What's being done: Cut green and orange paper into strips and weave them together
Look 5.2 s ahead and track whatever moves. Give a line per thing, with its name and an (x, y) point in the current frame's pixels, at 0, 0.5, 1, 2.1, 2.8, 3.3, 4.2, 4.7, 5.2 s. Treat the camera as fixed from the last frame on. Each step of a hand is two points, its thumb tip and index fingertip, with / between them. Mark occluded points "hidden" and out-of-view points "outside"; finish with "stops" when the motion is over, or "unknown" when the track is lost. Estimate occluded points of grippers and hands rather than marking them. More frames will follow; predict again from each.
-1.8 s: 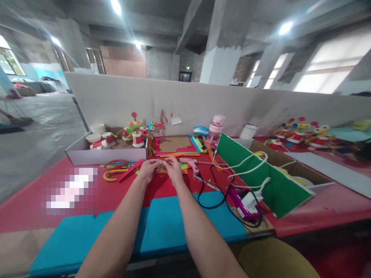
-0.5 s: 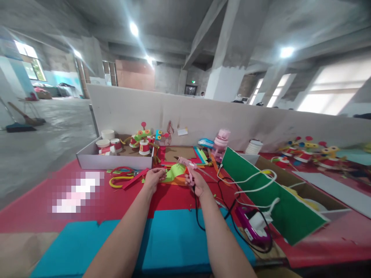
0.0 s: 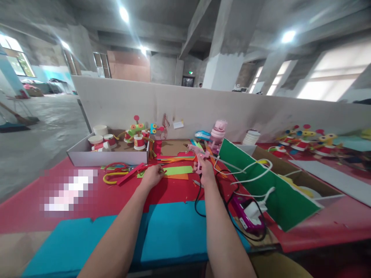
pink hot glue gun: (199, 154) (180, 158) (174, 161) (174, 161) (175, 161) (177, 160) (198, 160) stops
left hand: (163, 174)/(163, 173) (160, 163)/(157, 165) (159, 163)/(156, 164) (160, 164)/(158, 164) stops
right hand: (197, 154)/(196, 157) (178, 161)/(177, 165) (173, 166)/(173, 168) (174, 166)/(174, 167) (173, 166)/(175, 169) (176, 164)/(177, 170) (193, 161)/(196, 165) unknown

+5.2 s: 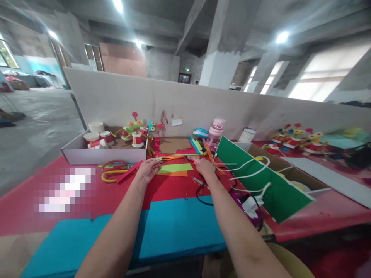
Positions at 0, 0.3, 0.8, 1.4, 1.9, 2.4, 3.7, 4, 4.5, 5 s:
small folded green paper piece: (159, 160) (161, 162) (167, 162) (167, 163) (169, 163) (170, 165) (168, 167) (169, 162) stops
left hand: (161, 160)/(159, 159) (163, 161)/(162, 160) (168, 162)/(166, 162) (167, 161)/(165, 160) (169, 162)/(167, 160) (169, 164)/(171, 163) (170, 170)/(170, 167) (170, 163)/(167, 162) stops

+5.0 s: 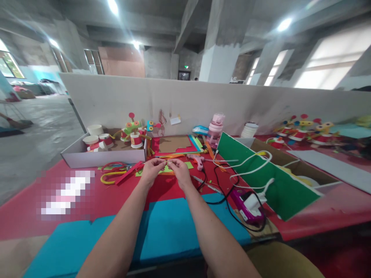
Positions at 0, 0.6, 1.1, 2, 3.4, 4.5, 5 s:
pink hot glue gun: (197, 160) (197, 160) (197, 160) (197, 160) (197, 160) (196, 159) (186, 155)
small folded green paper piece: (166, 162) (166, 163) (169, 161) (167, 163) (167, 161) (160, 160) (156, 159)
left hand: (168, 163)/(166, 163) (167, 161)/(166, 162) (168, 163)/(167, 161) (170, 165)/(166, 164) (165, 161)/(164, 161) (162, 162)/(157, 164) (158, 161)/(154, 160)
right hand: (168, 162)/(168, 162) (167, 162)/(167, 163) (167, 164)/(169, 164) (168, 163)/(168, 164) (167, 163)/(170, 163) (197, 164)/(199, 163) (188, 160)/(187, 158)

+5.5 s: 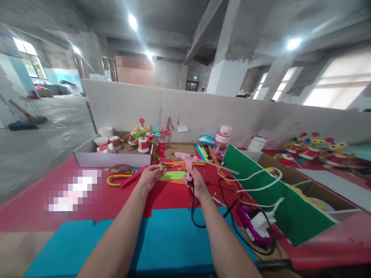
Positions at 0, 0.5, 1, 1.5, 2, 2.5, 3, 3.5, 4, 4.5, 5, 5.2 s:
pink hot glue gun: (187, 160) (183, 164) (182, 165) (182, 166) (181, 165) (181, 165) (190, 164) (202, 167) (202, 171) stops
small folded green paper piece: (161, 166) (161, 164) (161, 163) (161, 163) (162, 163) (162, 163) (161, 162) (161, 164) (163, 164) (171, 167) stops
left hand: (164, 169)/(159, 168) (163, 168)/(159, 166) (163, 167)/(161, 166) (164, 167)/(161, 166) (164, 168)/(162, 166) (164, 168)/(162, 165) (164, 167)/(160, 165) (164, 167)/(160, 165) (166, 168)/(162, 166) (174, 171)/(170, 170) stops
right hand: (185, 170)/(184, 168) (183, 172)/(180, 172) (182, 173)/(180, 171) (181, 173)/(179, 168) (182, 174)/(180, 173) (182, 173)/(180, 170) (187, 170)/(187, 169) (200, 170)/(201, 176) (188, 167)/(188, 167) (174, 172)/(177, 168) stops

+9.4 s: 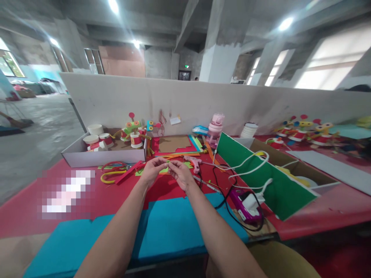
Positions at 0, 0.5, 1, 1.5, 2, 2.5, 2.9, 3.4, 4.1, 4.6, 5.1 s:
yellow-handled scissors: (112, 177) (112, 177) (112, 177) (112, 177) (112, 177) (112, 177) (112, 177) (112, 177) (112, 177) (119, 171) (105, 155)
left hand: (169, 164)/(167, 161) (170, 165)/(169, 163) (166, 167)/(167, 165) (160, 167)/(161, 165) (162, 167)/(165, 167) (164, 168)/(167, 168) (160, 162)/(163, 163) (165, 166)/(163, 169) (164, 166)/(163, 170) (116, 171)/(122, 165) (101, 160)/(108, 152)

